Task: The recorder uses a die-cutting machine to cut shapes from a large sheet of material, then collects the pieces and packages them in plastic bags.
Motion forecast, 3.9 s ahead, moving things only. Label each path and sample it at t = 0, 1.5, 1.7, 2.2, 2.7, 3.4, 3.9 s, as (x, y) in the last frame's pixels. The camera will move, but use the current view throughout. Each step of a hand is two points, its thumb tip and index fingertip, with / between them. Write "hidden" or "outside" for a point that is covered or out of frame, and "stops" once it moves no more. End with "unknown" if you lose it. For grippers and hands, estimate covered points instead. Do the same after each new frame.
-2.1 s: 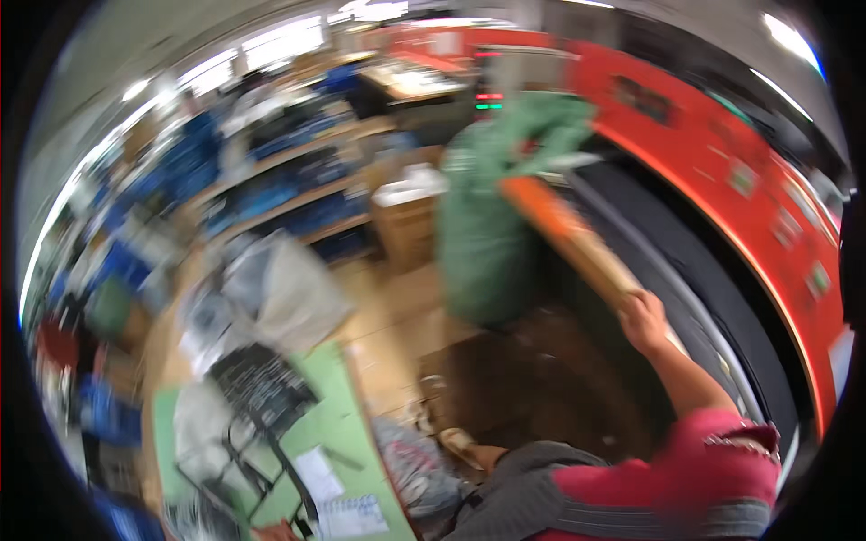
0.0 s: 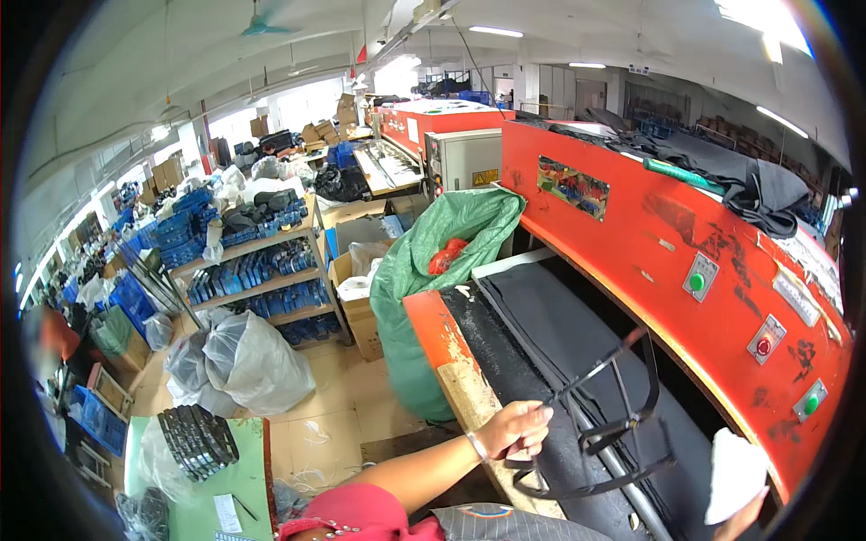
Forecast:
metal cutting die frame: (598, 426) (602, 412) (598, 417) (600, 402) (606, 413) (592, 403) (606, 397)
white wax block: hidden (592, 374) (614, 362) (669, 440) (594, 366) (663, 407) (556, 403)
left hand: (549, 396)/(536, 413) (572, 401)/(576, 409) (572, 398)/(573, 409) (572, 395)/(577, 400) (557, 394)/(568, 399) (555, 389)/(563, 389) (550, 380)/(570, 389)

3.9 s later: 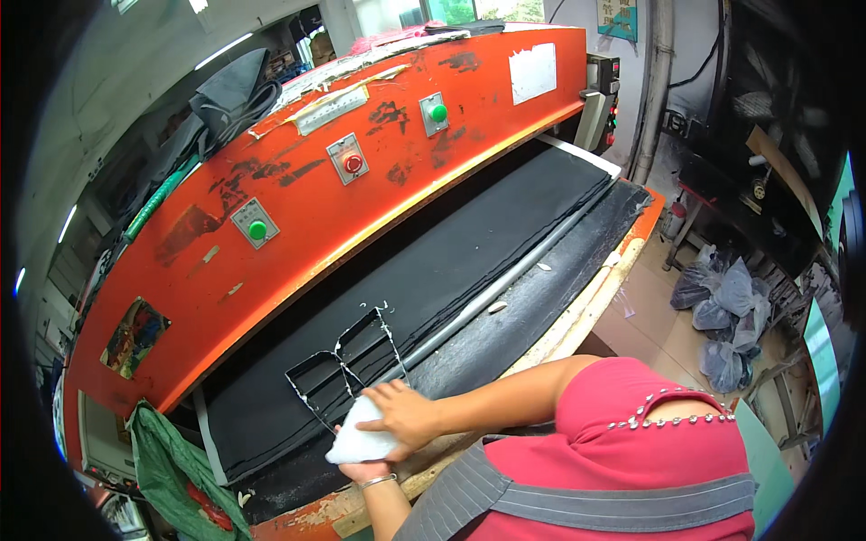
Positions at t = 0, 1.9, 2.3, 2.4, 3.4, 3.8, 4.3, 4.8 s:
metal cutting die frame: (352, 379) (343, 394) (368, 383) (371, 381) (357, 359) (365, 370) (351, 375) (361, 367)
left hand: (334, 439)/(342, 416) (387, 478)/(386, 483) (342, 481)/(345, 487) (295, 477)/(299, 482) (238, 448)/(238, 449) (230, 451)/(231, 451) (236, 465)/(224, 462) (246, 470)/(226, 459)
right hand: (396, 454)/(358, 424) (374, 403)/(359, 398) (395, 435)/(377, 419) (401, 442)/(386, 424) (429, 360)/(401, 363) (411, 411)/(423, 418) (391, 398)/(381, 379) (383, 385)/(359, 369)

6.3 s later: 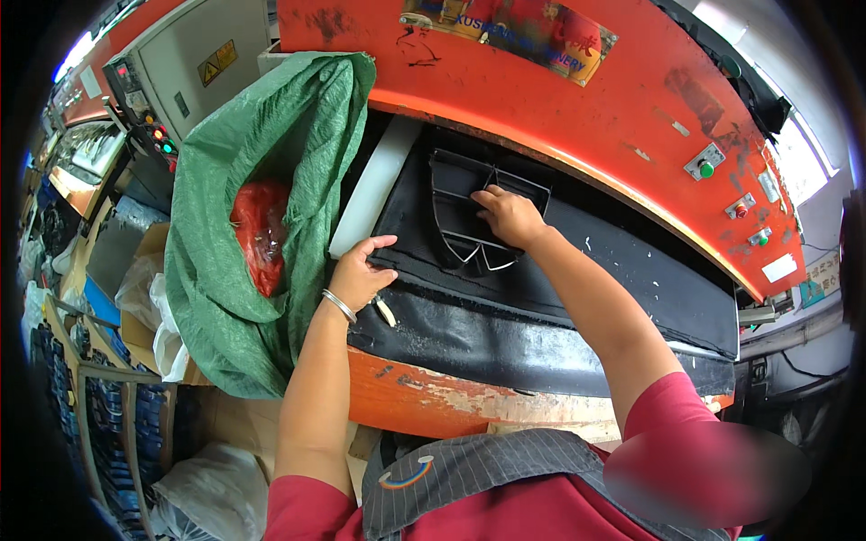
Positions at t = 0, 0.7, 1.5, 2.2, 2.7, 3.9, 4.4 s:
large layered black fabric sheet: (562, 250) (571, 258) (572, 259) (575, 255) (582, 266) stops
left hand: (396, 273)/(396, 240) (394, 226)/(387, 225) (400, 221)/(380, 217) (387, 261)/(379, 229) (430, 266)/(427, 259) stops
right hand: (483, 214)/(474, 196) (505, 287)/(521, 266) (511, 275)/(520, 268) (507, 276)/(515, 262) (522, 261)/(520, 248) (518, 264)/(516, 257) (517, 273)/(513, 266)

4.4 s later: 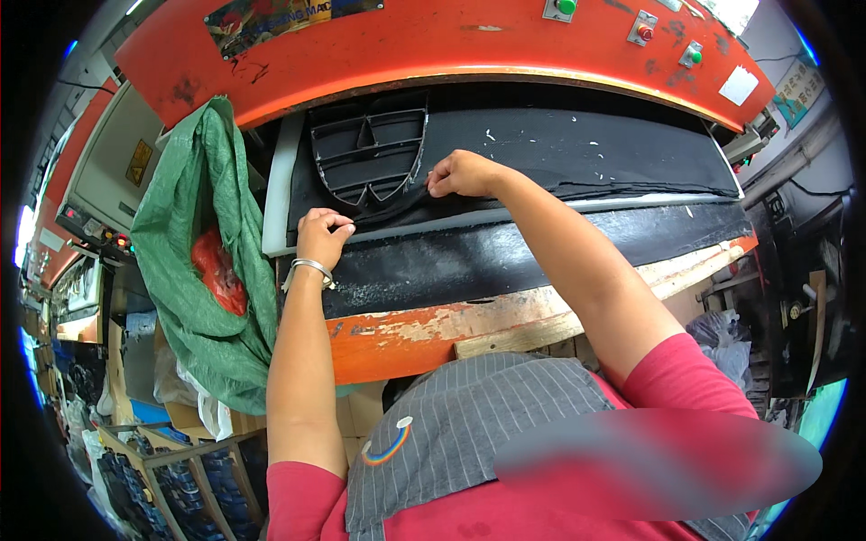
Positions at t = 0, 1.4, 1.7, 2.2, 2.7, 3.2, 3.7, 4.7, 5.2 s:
large layered black fabric sheet: (507, 160) (562, 164) (561, 163) (559, 164) (569, 161) stops
left hand: (350, 230)/(347, 226) (499, 179)/(505, 156) (472, 145)/(475, 132) (495, 215)/(492, 186) (473, 155)/(467, 153) (475, 164)/(467, 162) (492, 213)/(482, 186) (477, 158)/(464, 155) (475, 159)/(462, 156)
right hand: (434, 195)/(430, 189) (572, 189)/(563, 157) (566, 173)/(561, 161) (563, 155)/(560, 150) (563, 166)/(559, 156) (562, 175)/(559, 163) (559, 163)/(555, 160) (566, 207)/(561, 189) (568, 190)/(566, 188)

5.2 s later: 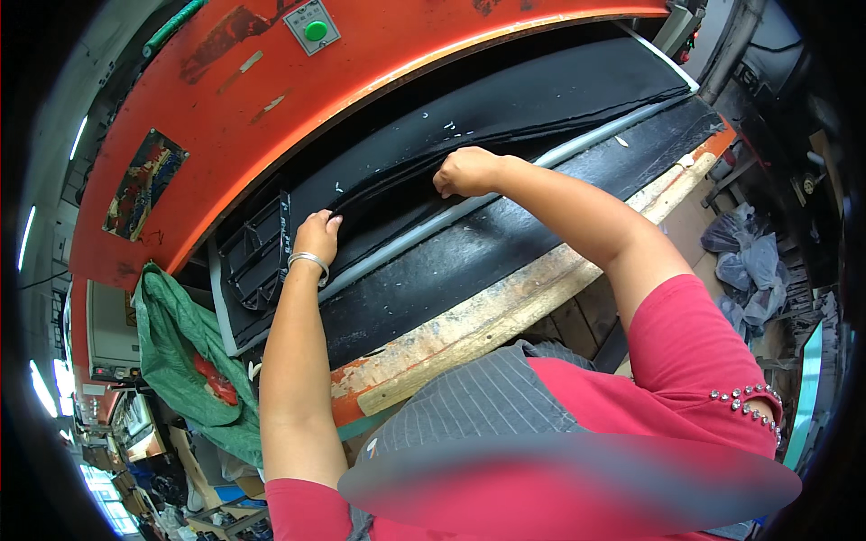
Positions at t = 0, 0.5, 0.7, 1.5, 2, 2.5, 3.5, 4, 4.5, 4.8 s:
large layered black fabric sheet: (426, 162) (419, 159) (414, 170) (337, 207) (344, 206) (415, 267) stops
left hand: (337, 216)/(330, 215) (338, 221)/(331, 217) (380, 260)/(373, 238) (278, 312)/(266, 300) (279, 314)/(265, 300) (282, 316)/(273, 301) (402, 144)/(398, 156) (414, 308)/(409, 309) (424, 290)/(421, 298) (441, 336)/(437, 342)
right hand: (447, 194)/(446, 192) (449, 201)/(448, 193) (454, 206)/(457, 195) (320, 289)/(301, 241) (310, 284)/(307, 248) (361, 148)/(361, 114) outside unknown

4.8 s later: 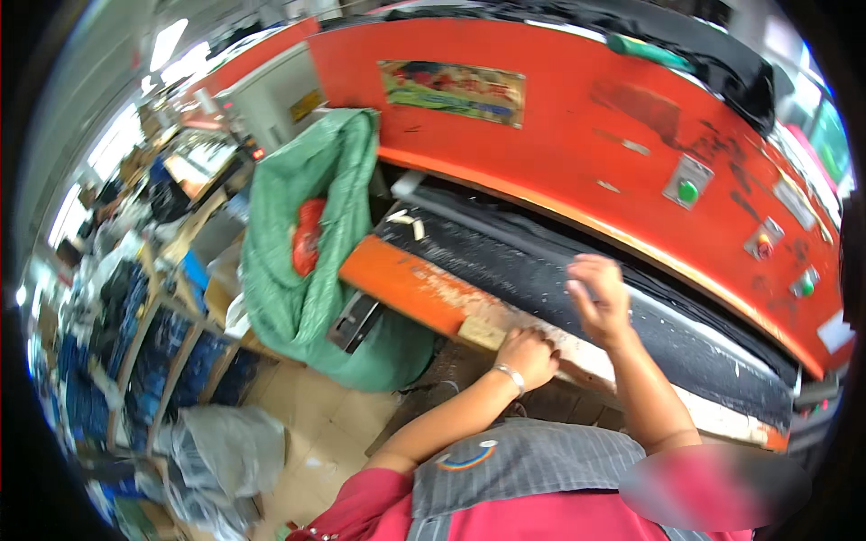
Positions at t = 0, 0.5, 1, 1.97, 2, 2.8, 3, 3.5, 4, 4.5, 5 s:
metal cutting die frame: (503, 183) (503, 183) (478, 241) (481, 236) (481, 236) (650, 357) (646, 361) (641, 359) (636, 357) (631, 354) (602, 342)
stack of cut black fabric pieces: hidden hidden hidden hidden hidden (469, 239) (360, 208) (461, 203) (471, 220) (421, 219) (273, 292)
left hand: (556, 355)/(546, 354) (447, 284)/(447, 277) (433, 286)/(428, 282) (444, 233)/(442, 221) (448, 238)/(444, 226) (442, 226)/(432, 215) (349, 206)/(345, 197) (438, 195)/(446, 183) (447, 235)/(434, 226) (406, 221)/(401, 205) (247, 286)/(253, 274)
right hand: (574, 284)/(578, 270) (469, 290)/(471, 280) (452, 299)/(459, 294) (402, 255)/(437, 267) (403, 260)/(438, 269) (577, 369)/(598, 377) (558, 372)/(586, 380) (560, 374)/(587, 378) (600, 370)/(615, 374) (613, 350)/(622, 342) (614, 307)/(610, 301)

